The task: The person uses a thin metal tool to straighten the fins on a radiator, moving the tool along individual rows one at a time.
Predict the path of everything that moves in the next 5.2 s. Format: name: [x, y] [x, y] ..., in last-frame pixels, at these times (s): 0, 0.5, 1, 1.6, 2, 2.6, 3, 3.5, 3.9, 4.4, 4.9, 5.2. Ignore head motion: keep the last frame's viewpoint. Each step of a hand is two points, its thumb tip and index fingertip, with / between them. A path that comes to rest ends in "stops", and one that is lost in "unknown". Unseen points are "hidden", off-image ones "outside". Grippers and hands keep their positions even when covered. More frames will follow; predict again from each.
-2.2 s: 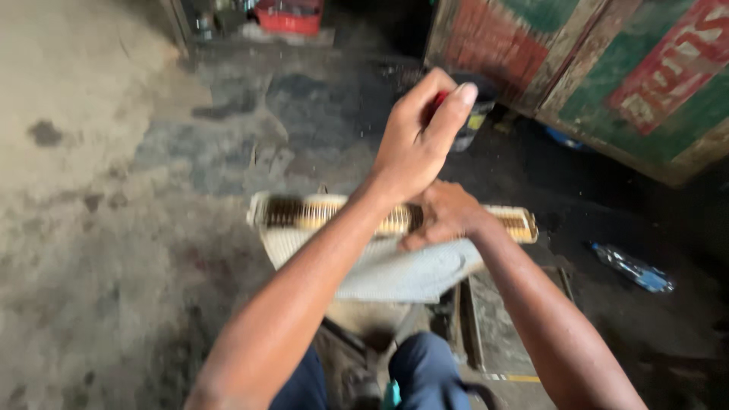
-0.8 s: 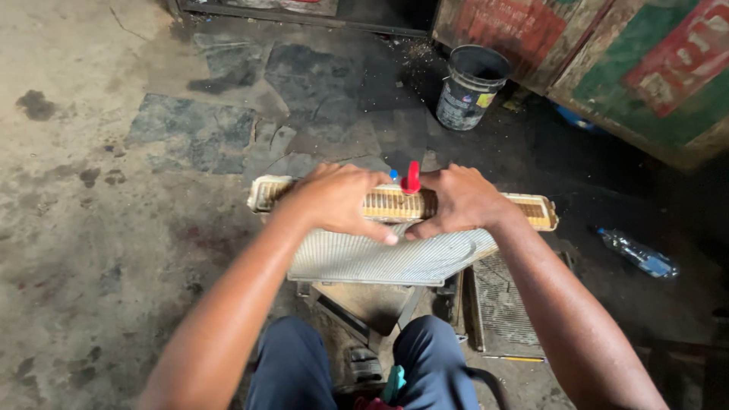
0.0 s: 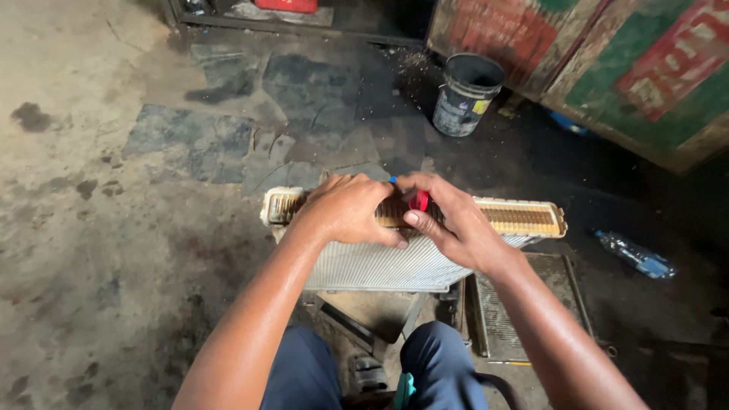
thin metal rod with red handle: [419, 202] [470, 145] [418, 197] [443, 162] [418, 198] [448, 153] [422, 184] [421, 204] [464, 140] [474, 138] [460, 129] [460, 125]
right hand: [408, 211]/[405, 176] [474, 137]/[467, 107] [404, 201]/[402, 192] [425, 170]/[433, 141] [404, 216]/[409, 189] [427, 160]/[442, 128] [402, 203]/[412, 179] [410, 220]/[411, 189] [447, 142]/[463, 103] [455, 143]/[475, 104] [436, 143]/[451, 100] [438, 143]/[453, 103]

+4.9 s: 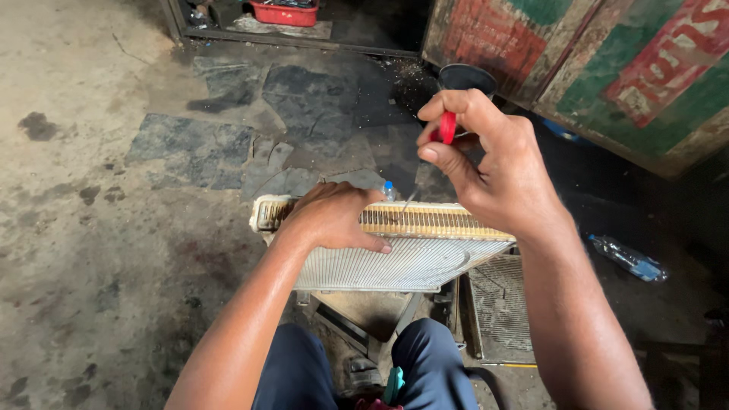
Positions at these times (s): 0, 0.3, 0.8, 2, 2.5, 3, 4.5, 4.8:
thin metal rod with red handle: [440, 139] [440, 135] [449, 136] [465, 128] [472, 156] [418, 203] [411, 201] [405, 203]
left hand: [384, 259]/[378, 216] [385, 256]/[377, 211] [382, 256]/[377, 209] [382, 251]/[377, 201] [382, 258]/[378, 210] [395, 255]/[387, 197] [389, 255]/[382, 201] [389, 256]/[381, 206]
right hand: [415, 152]/[428, 112] [418, 152]/[430, 114] [421, 151]/[436, 119] [441, 106]/[461, 72] [476, 119]/[475, 137] [420, 106]/[424, 157] [398, 139]/[392, 162] [385, 149]/[386, 173]

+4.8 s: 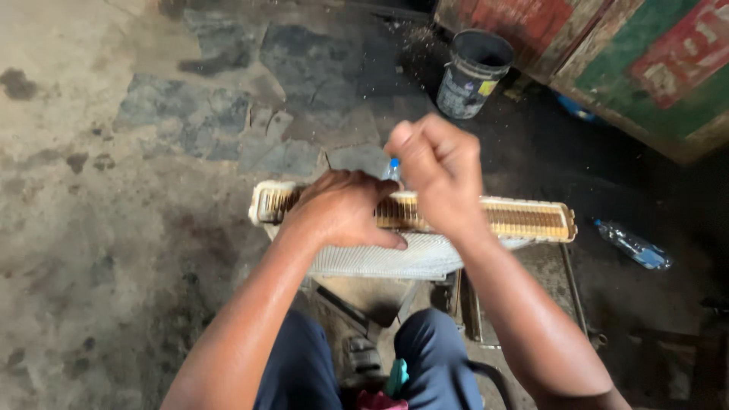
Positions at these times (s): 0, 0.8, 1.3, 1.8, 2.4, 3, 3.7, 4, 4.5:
thin metal rod with red handle: [419, 198] [444, 177] [422, 204] [437, 188] [463, 161] [466, 171] [442, 202] [454, 189] hidden
left hand: [397, 253]/[389, 196] [399, 250]/[393, 194] [397, 250]/[385, 192] [389, 245]/[376, 219] [399, 248]/[381, 195] [394, 251]/[372, 204] [398, 253]/[375, 208] [401, 252]/[386, 198] [408, 244]/[398, 207]
right hand: [399, 137]/[398, 164] [438, 70]/[430, 109] [395, 126]/[399, 154] [388, 179]/[382, 180] [493, 29]/[463, 62] [492, 44]/[465, 75] [413, 76]/[406, 103] [464, 41]/[439, 82] [390, 139]/[392, 161]

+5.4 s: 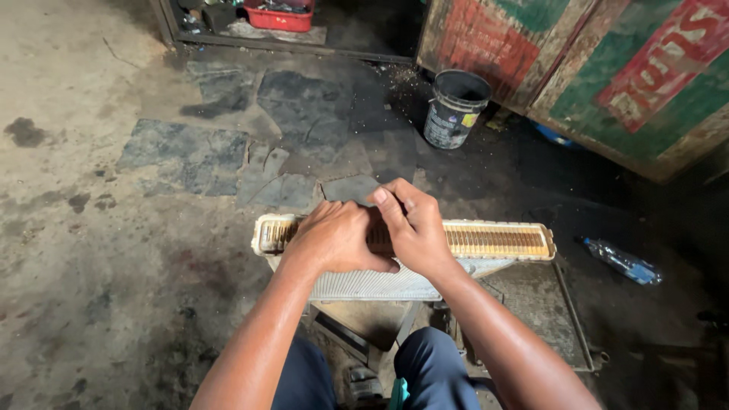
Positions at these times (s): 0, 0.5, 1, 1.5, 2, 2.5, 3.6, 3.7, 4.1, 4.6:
thin metal rod with red handle: hidden [416, 221] hidden hidden hidden hidden hidden [410, 220] [409, 227] [453, 141]
right hand: [378, 192]/[375, 200] [417, 140]/[405, 154] [378, 178]/[375, 189] [376, 178]/[372, 188] [401, 167]/[389, 179] [393, 173]/[385, 185] [376, 210]/[377, 204] [387, 223]/[388, 197] [400, 247]/[406, 208] [475, 144]/[488, 76]

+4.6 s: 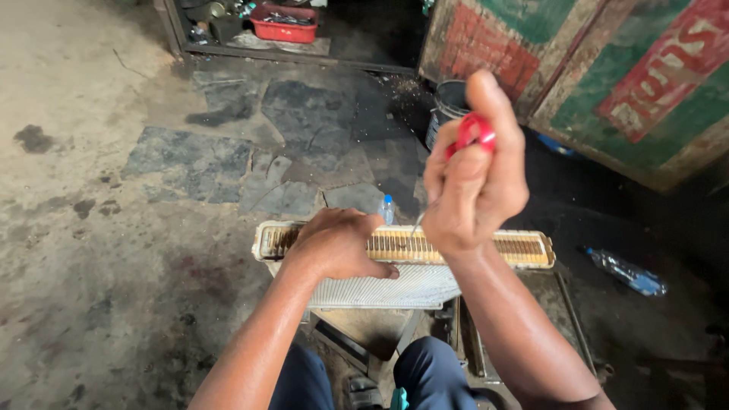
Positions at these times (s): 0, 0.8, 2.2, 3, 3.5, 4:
thin metal rod with red handle: [465, 142] [462, 155] [456, 158] [459, 158] [413, 192] [414, 219]
right hand: [487, 146]/[501, 77] [560, 22]/outside [552, 23]/outside [558, 25]/outside [438, 85]/[431, 95] [450, 131]/[441, 153]

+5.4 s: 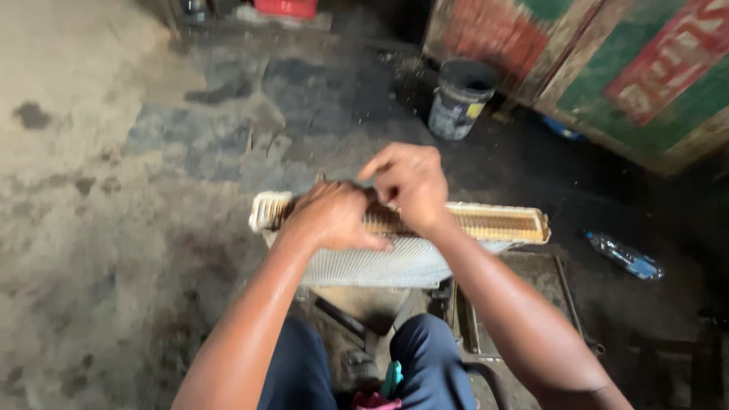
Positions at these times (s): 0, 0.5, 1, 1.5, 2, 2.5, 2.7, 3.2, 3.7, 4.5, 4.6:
thin metal rod with red handle: hidden hidden [437, 167] [406, 212] [436, 182] [437, 177] [438, 175] [439, 169] [401, 212] [402, 206] [403, 202]
left hand: [388, 258]/[375, 214] [387, 256]/[360, 227] [386, 260]/[367, 217] [391, 255]/[381, 210] [390, 262]/[370, 220] [388, 259]/[368, 223] [390, 262]/[377, 213] [388, 263]/[366, 219] [390, 261]/[374, 216] [410, 230]/[414, 194] [412, 220]/[414, 190]
right hand: [385, 182]/[369, 179] [390, 198]/[378, 204] [433, 144]/[424, 144] [397, 171]/[389, 174] [448, 108]/[425, 118] [387, 168]/[372, 169] [386, 171]/[373, 176] [434, 89]/[411, 96] [396, 165]/[382, 166] [410, 264]/[409, 217] [410, 261]/[407, 217]

